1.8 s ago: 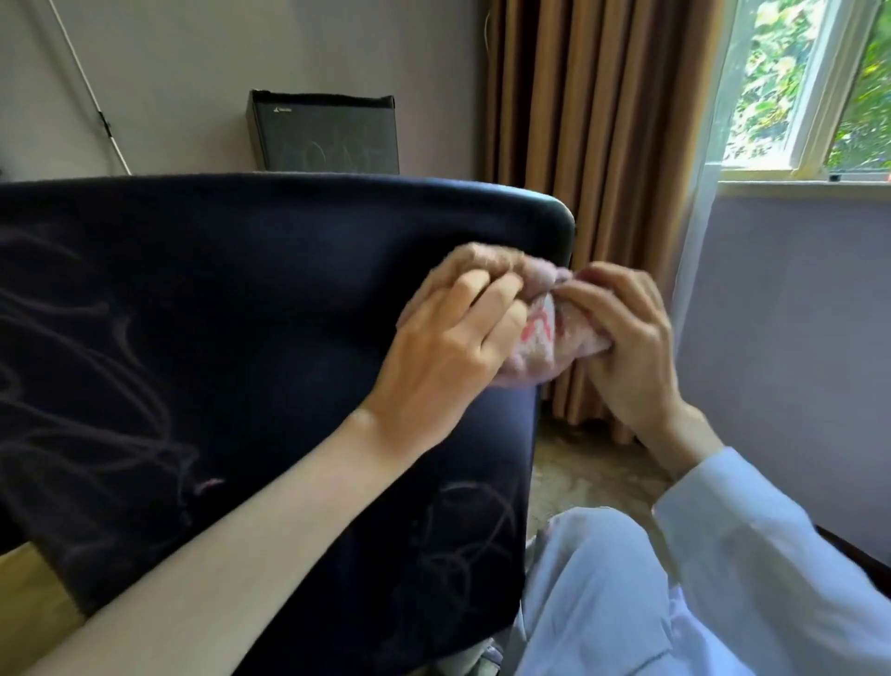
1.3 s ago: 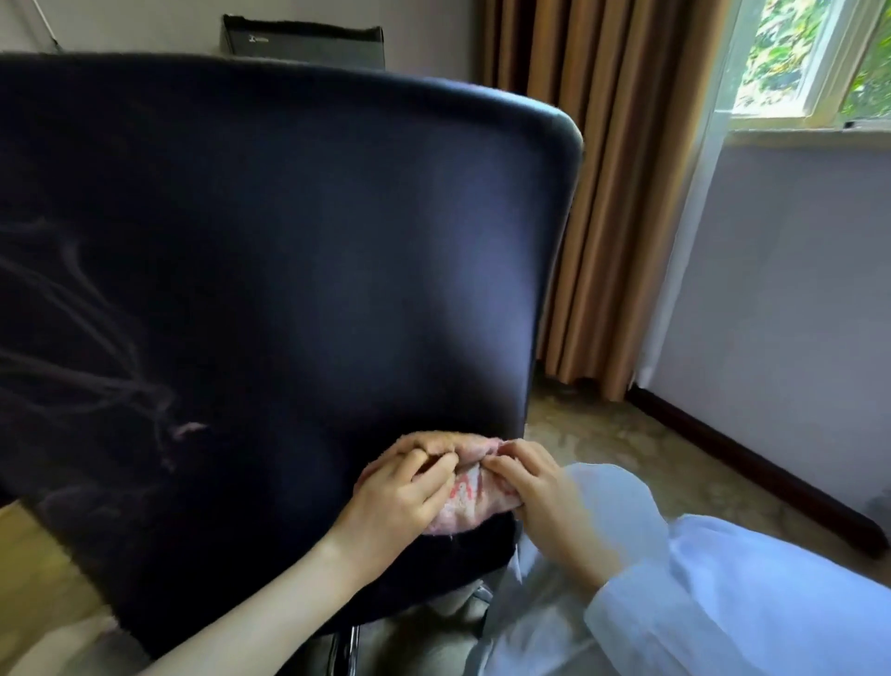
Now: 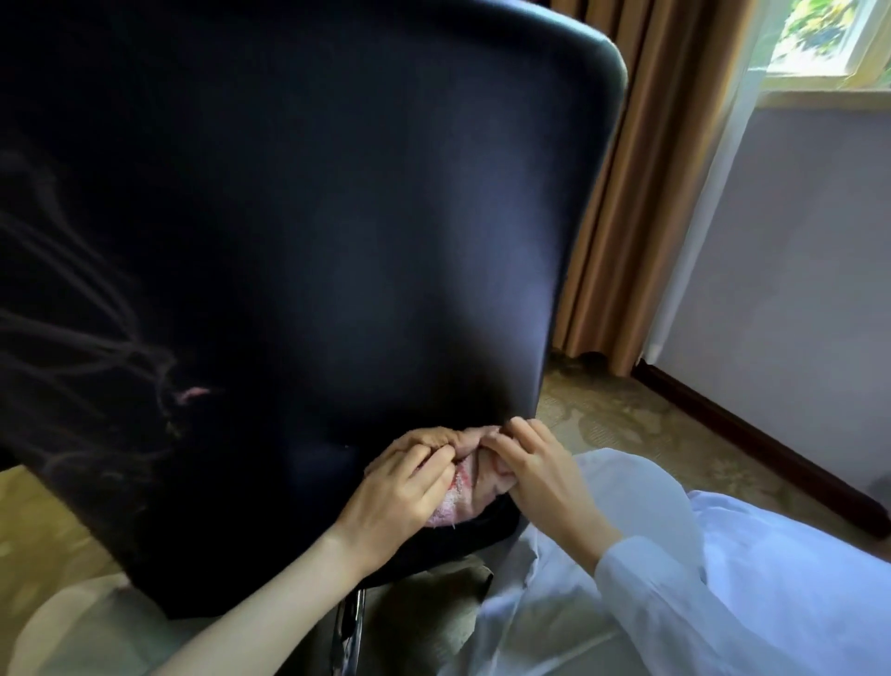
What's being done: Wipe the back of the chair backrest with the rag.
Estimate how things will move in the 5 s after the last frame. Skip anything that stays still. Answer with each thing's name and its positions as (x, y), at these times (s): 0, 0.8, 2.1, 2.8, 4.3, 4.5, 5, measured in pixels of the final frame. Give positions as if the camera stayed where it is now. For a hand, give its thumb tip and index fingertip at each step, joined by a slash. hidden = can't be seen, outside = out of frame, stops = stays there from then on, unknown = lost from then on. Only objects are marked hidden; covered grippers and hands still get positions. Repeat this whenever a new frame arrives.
pink patterned rag: (462, 475) (317, 476) (101, 407) outside (74, 503) outside (152, 518)
left hand: (438, 470)/(450, 462) (288, 494)/(300, 459) (92, 427)/(88, 376) (2, 313)/outside (74, 498)/(56, 464) outside (155, 517)/(152, 479)
right hand: (505, 462)/(487, 444) (385, 459)/(347, 434) (166, 398)/(141, 368) (53, 254)/outside (152, 512)/(117, 487) outside (191, 520)/(186, 504)

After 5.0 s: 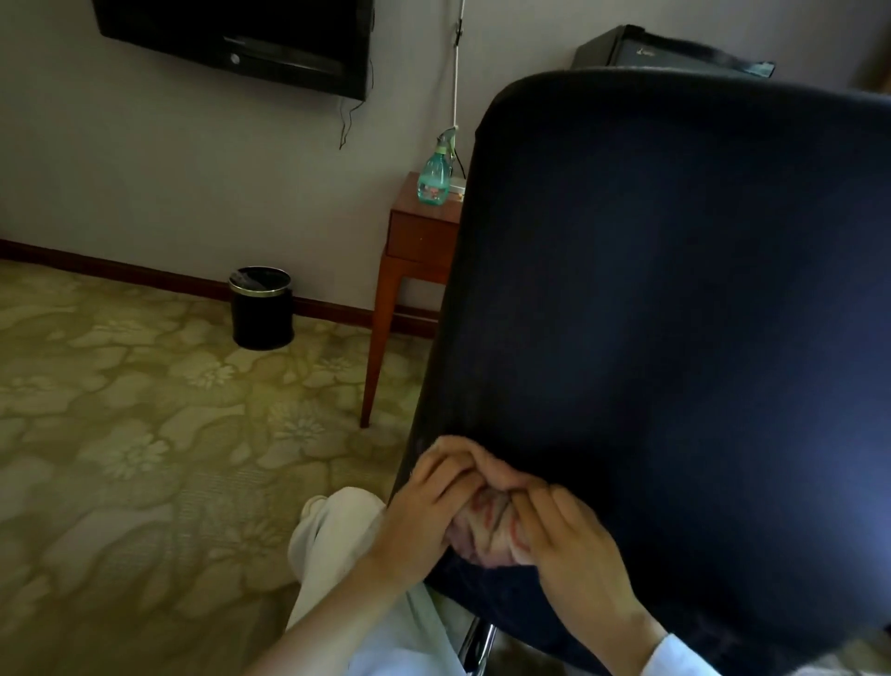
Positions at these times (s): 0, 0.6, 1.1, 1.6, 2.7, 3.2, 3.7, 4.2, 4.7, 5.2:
pink patterned rag: (486, 506) (505, 355) (474, 438) (452, 442) (457, 544) (652, 474) (611, 618) (749, 630) (742, 665) (751, 660)
left hand: (479, 503)/(488, 470) (497, 342)/(491, 316) (462, 433)/(464, 404) (448, 432)/(443, 398) (437, 543)/(458, 512) (602, 465)/(620, 436) (590, 611)/(594, 596) (731, 624)/(767, 600) (695, 651)/(716, 647) (727, 662)/(724, 654)
right hand: (538, 535)/(516, 510) (579, 375)/(555, 331) (528, 468)/(503, 427) (503, 468)/(483, 428) (501, 618)/(488, 550) (749, 496)/(716, 455) outside/(640, 618) (807, 636)/(784, 607) (802, 658)/(778, 634) (792, 671)/(768, 639)

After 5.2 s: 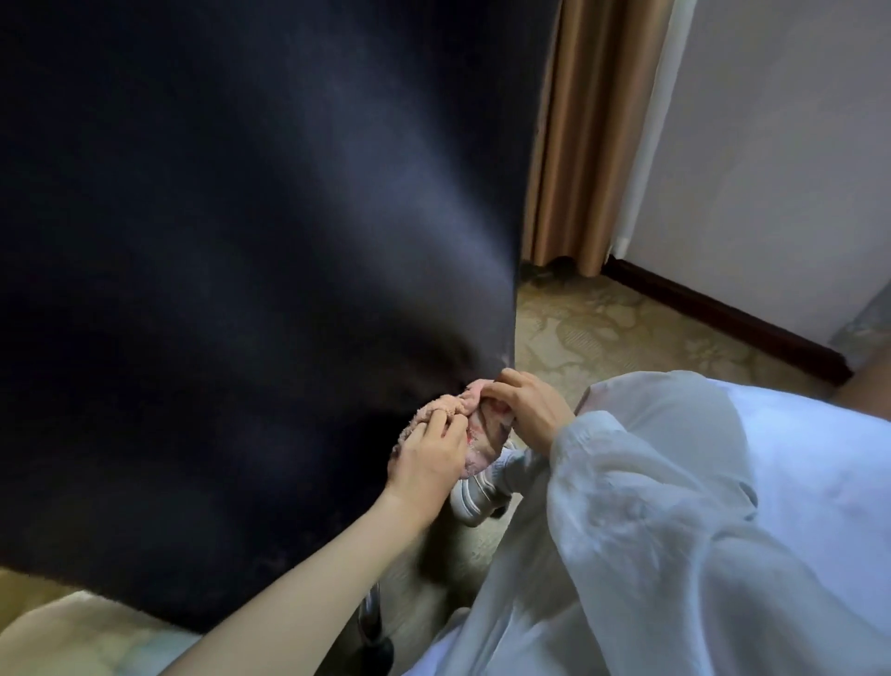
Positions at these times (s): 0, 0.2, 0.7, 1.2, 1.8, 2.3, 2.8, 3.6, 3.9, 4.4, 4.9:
pink patterned rag: (473, 425) (471, 422) (480, 360) (414, 481) (247, 561) (293, 594) (118, 596) (273, 637) (245, 591) (221, 564) (293, 609)
left hand: (453, 445)/(457, 436) (449, 462)/(454, 431) (463, 366)/(471, 362) (383, 521)/(398, 500) (190, 588)/(220, 556) (251, 631)/(267, 609) (55, 618)/(71, 591) (219, 654)/(234, 652) (199, 624)/(212, 599) (153, 595)/(180, 571) (241, 619)/(250, 626)
right hand: (503, 407)/(481, 397) (495, 409)/(473, 393) (496, 360)/(493, 331) (448, 472)/(433, 446) (305, 505)/(272, 489) (350, 584)/(314, 560) (186, 546)/(146, 530) (344, 646)/(307, 615) (323, 564)/(274, 544) (305, 518)/(249, 507) (355, 586)/(325, 571)

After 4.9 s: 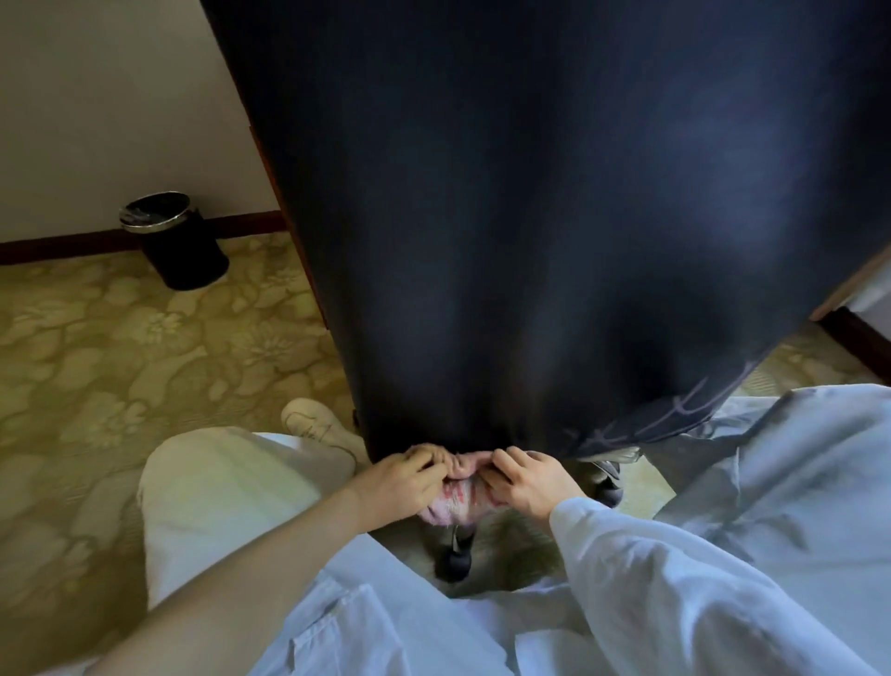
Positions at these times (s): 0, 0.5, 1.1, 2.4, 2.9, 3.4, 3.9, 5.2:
pink patterned rag: (458, 488) (545, 441) (543, 469) (618, 452) (581, 496) (713, 402) (686, 413) (781, 330)
left hand: (425, 473)/(423, 482) (511, 434)/(517, 427) (504, 470)/(509, 473) (589, 455)/(590, 456) (534, 510)/(542, 497) (679, 408)/(685, 402) (669, 416)/(667, 418) (766, 339)/(759, 341)
right hand: (508, 497)/(488, 472) (604, 481)/(575, 430) (580, 459)/(571, 450) (654, 459)/(650, 434) (613, 484)/(621, 494) (737, 407)/(734, 385) (716, 424)/(718, 407) (823, 327)/(806, 297)

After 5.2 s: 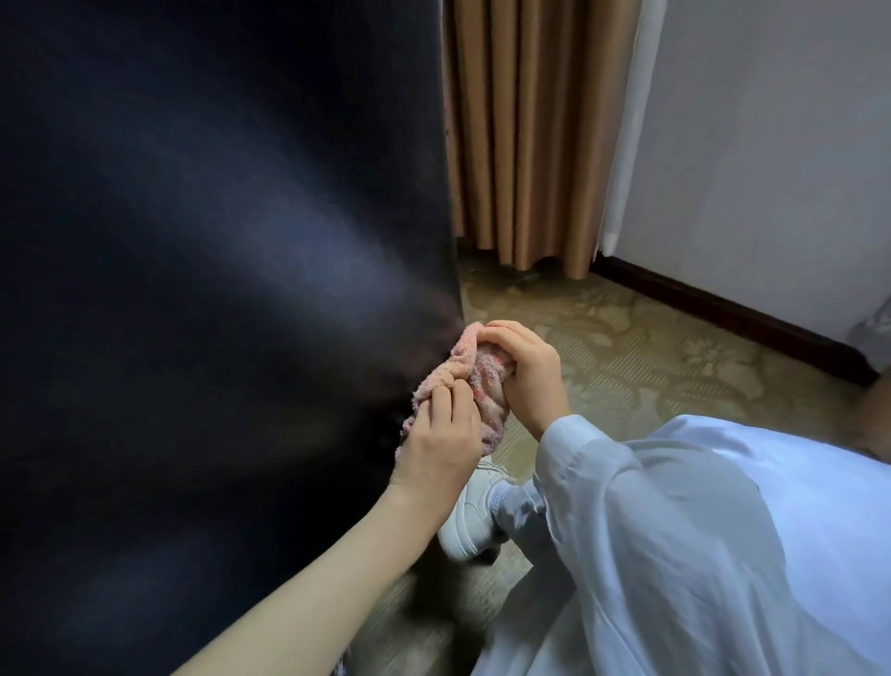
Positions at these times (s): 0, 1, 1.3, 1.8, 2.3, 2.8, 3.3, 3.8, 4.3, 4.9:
pink patterned rag: (469, 383) (478, 416) (480, 414) (453, 482) (464, 329) (463, 431) (458, 436) (394, 307) (289, 288) (272, 655)
black leather swivel chair: (209, 300) (209, 300) (209, 300) (209, 300) (209, 300) (209, 300) (209, 300) (52, 275) (126, 318) (154, 291)
left hand: (453, 407)/(458, 403) (469, 437)/(464, 421) (472, 409)/(462, 425) (441, 486)/(432, 492) (445, 358)/(445, 359) (449, 451)/(442, 441) (432, 490)/(434, 450) (351, 352)/(357, 319) (177, 357)/(215, 348) outside
right hand: (505, 360)/(477, 339) (501, 394)/(483, 387) (494, 399)/(481, 386) (488, 456)/(459, 446) (481, 304)/(462, 288) (482, 412)/(464, 407) (489, 414)/(454, 402) (401, 268)/(379, 244) (332, 240)/(294, 206) (331, 586)/(282, 571)

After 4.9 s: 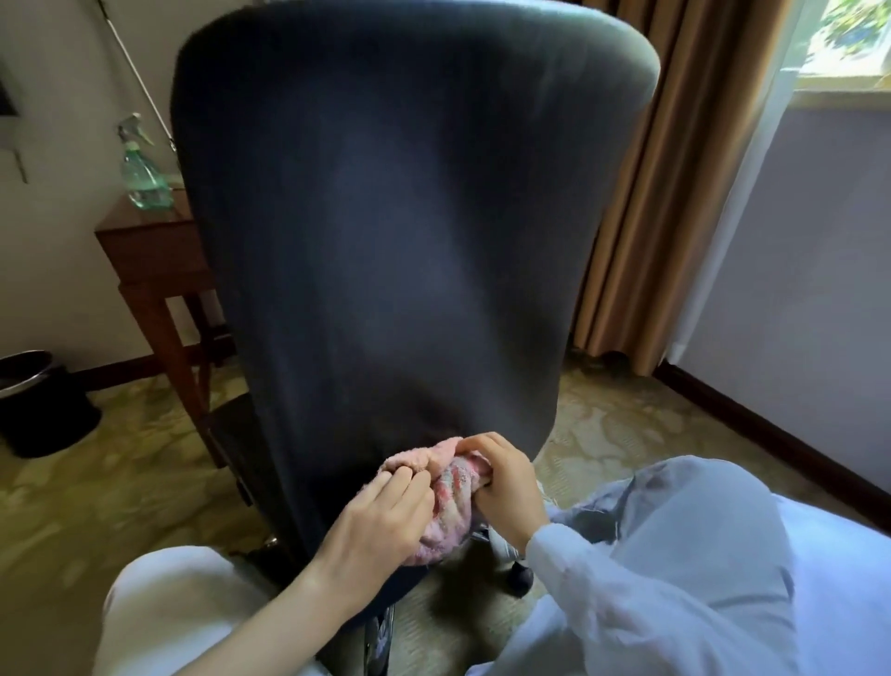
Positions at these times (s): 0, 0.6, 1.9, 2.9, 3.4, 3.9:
pink patterned rag: (443, 495) (411, 264) (139, 362) (360, 576) (423, 471) (522, 308)
black leather swivel chair: (404, 279) (405, 313) (400, 286) (455, 331) (460, 341) (481, 342)
left hand: (404, 510)/(421, 504) (352, 259)/(375, 232) (126, 347)/(123, 314) (333, 552)/(352, 531) (389, 475)/(387, 437) (483, 325)/(478, 273)
right hand: (478, 473)/(456, 451) (476, 232)/(457, 191) (202, 345)/(160, 298) (396, 587)/(379, 556) (453, 442)/(443, 426) (561, 271)/(549, 248)

